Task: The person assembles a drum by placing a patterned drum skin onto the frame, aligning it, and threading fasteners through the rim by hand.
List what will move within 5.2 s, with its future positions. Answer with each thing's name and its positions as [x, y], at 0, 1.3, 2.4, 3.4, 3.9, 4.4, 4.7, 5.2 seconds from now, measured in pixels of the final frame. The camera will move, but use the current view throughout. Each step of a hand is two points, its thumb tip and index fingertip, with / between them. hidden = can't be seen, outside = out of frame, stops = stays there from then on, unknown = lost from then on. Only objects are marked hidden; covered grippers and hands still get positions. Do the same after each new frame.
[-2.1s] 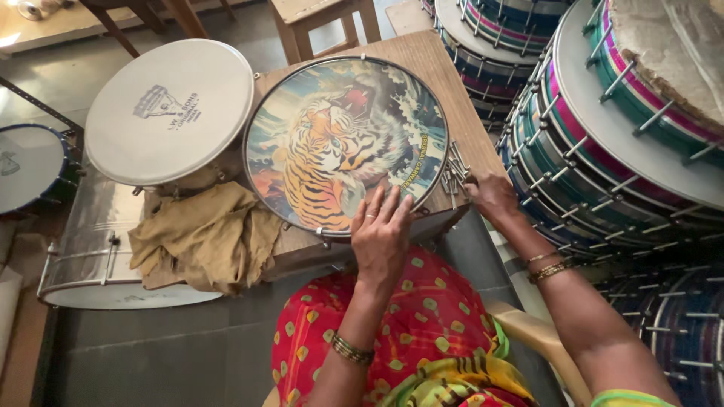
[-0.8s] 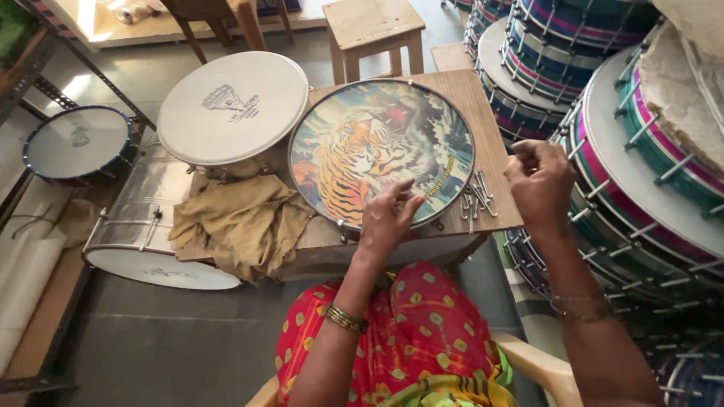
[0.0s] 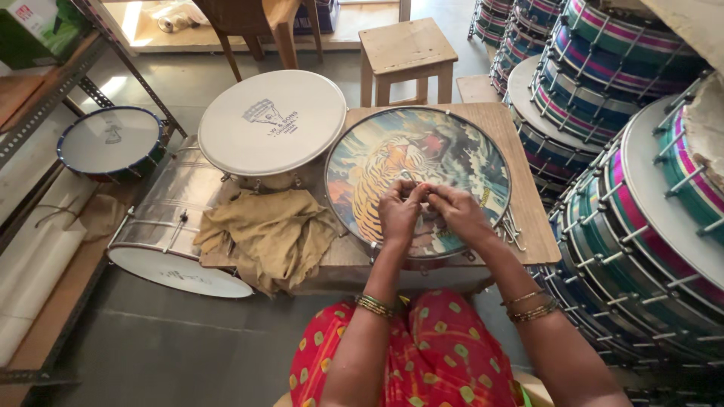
left hand: [424, 185]/[422, 189] [416, 182]/[414, 175] [415, 181]/[414, 177] [419, 189]/[420, 184] [417, 183]/[410, 188] [418, 192]/[412, 179] [419, 186]/[414, 189] [419, 189]/[417, 179]
right hand: [431, 198]/[425, 189] [444, 197]/[430, 190] [447, 194]/[435, 185] [429, 195]/[424, 189] stops

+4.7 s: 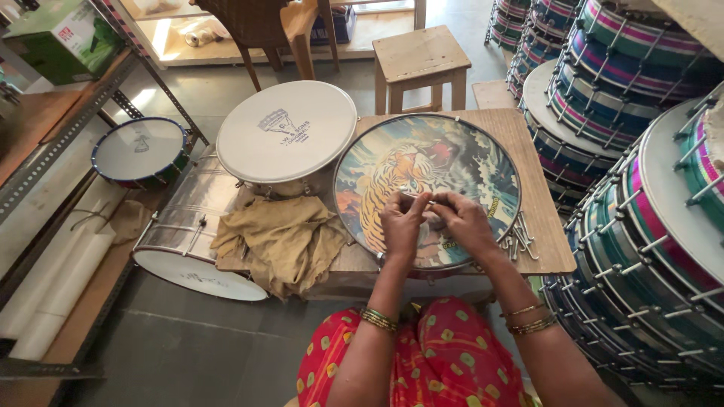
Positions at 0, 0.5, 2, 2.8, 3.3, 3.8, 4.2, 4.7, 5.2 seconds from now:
metal hook bolt: [428, 200] [420, 197] [415, 191] [472, 201] [496, 221] [499, 246] [490, 250] stops
left hand: [427, 195]/[423, 199] [427, 199]/[425, 188] [427, 192]/[424, 194] [479, 216]/[468, 208] [496, 235]/[493, 225] [474, 246]/[471, 231] [366, 221]/[365, 207] [468, 242]/[466, 226] [492, 242]/[481, 238]
right hand: [435, 206]/[432, 199] [437, 204]/[433, 198] [459, 191]/[459, 182] [478, 200]/[476, 195] [501, 222]/[496, 219] [507, 248]/[502, 240] [497, 255]/[494, 246] [488, 257]/[485, 253] [488, 261]/[489, 260]

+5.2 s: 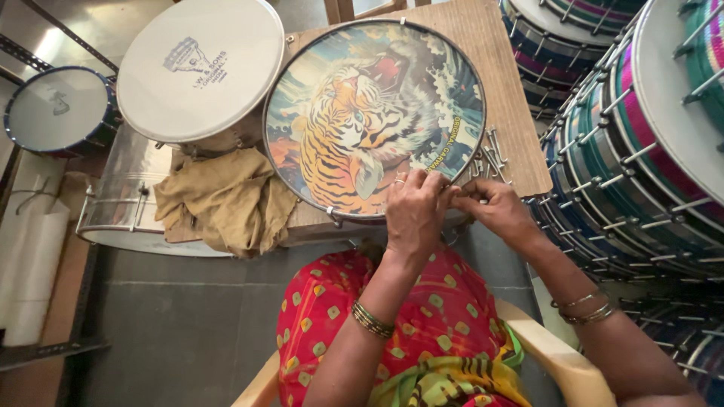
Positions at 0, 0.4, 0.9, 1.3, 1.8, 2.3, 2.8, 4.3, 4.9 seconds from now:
metal hook bolt: [452, 192] [456, 186] [439, 179] hidden hidden hidden hidden hidden hidden
right hand: [458, 202]/[459, 200] [470, 195]/[462, 190] [454, 190]/[450, 185] [449, 199]/[442, 195] [444, 196]/[436, 195] [451, 189]/[438, 187] [452, 191]/[435, 186] [458, 192]/[440, 184] [459, 190]/[436, 183]

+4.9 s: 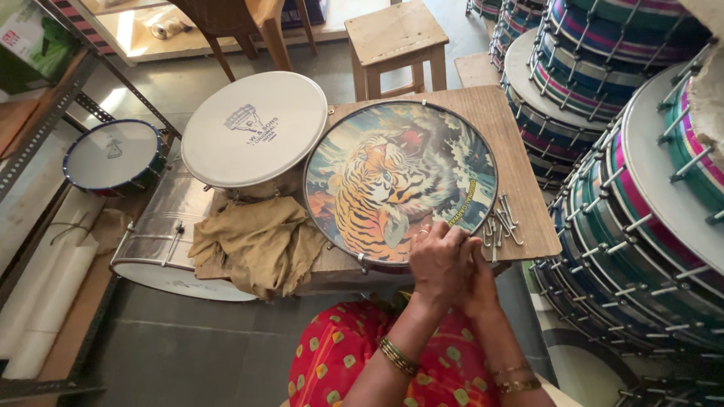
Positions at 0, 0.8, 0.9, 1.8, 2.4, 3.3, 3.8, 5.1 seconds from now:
left hand: [479, 239]/[465, 236] [479, 240]/[464, 239] [479, 241]/[464, 238] [478, 242]/[463, 239] [431, 260]/[421, 251] stops
right hand: [477, 247]/[456, 240] [468, 260]/[467, 257] [468, 259]/[465, 252] [474, 252]/[457, 241] [438, 274]/[424, 272] [439, 271]/[422, 276] [439, 274]/[431, 284] [437, 274]/[431, 283]

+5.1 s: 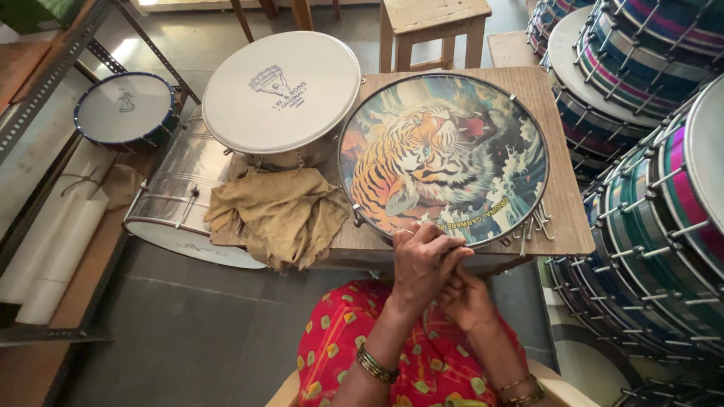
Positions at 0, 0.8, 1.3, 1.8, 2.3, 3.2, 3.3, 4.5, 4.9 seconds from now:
metal hook bolt: hidden hidden hidden hidden hidden [525, 233] [524, 234] [459, 204] [420, 188]
left hand: [472, 253]/[461, 242] [470, 252]/[463, 238] [471, 252]/[462, 244] [471, 251]/[462, 243] [476, 247]/[465, 237] [386, 236]/[386, 226] [386, 237]/[387, 227] [453, 218]/[452, 206] [436, 195]/[430, 195]
right hand: [461, 262]/[453, 270] [463, 262]/[455, 265] [461, 260]/[454, 267] [464, 260]/[461, 272] [459, 264]/[456, 275] [511, 237]/[525, 238] [513, 235]/[525, 237] [471, 201]/[470, 182] [439, 204]/[431, 194]

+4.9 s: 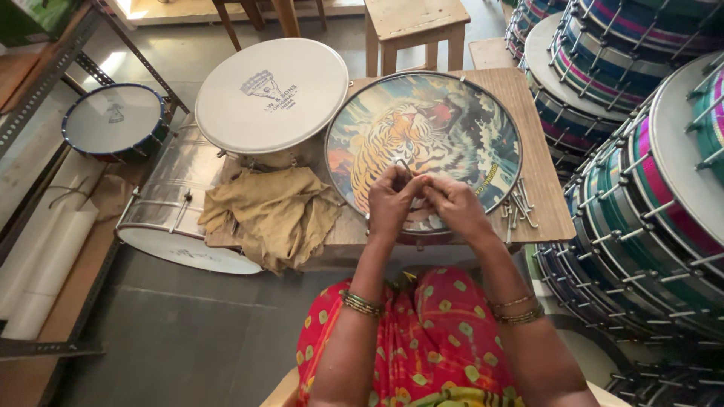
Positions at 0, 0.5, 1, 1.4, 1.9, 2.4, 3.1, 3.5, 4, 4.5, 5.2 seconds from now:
metal hook bolt: [408, 172] [420, 179] [414, 172] [416, 171] [420, 176] [411, 165] [414, 167] [418, 179] [418, 175] [402, 161] [441, 176]
left hand: [424, 177]/[419, 178] [415, 171]/[409, 170] [419, 179]/[417, 166] [418, 178]/[418, 171] [420, 169]/[413, 165] [414, 174]/[412, 160] [423, 172]/[423, 166] [421, 165]/[412, 172] [420, 170]/[415, 168] [400, 164]/[407, 158] [443, 192]/[442, 180]
right hand: [427, 187]/[419, 178] [427, 188]/[421, 183] [430, 185]/[421, 184] [429, 185]/[421, 183] [427, 186]/[420, 181] [429, 183]/[422, 180] [431, 181]/[424, 177] [424, 187]/[421, 184] [423, 187]/[426, 184] [437, 180]/[433, 177] [441, 182]/[436, 174]

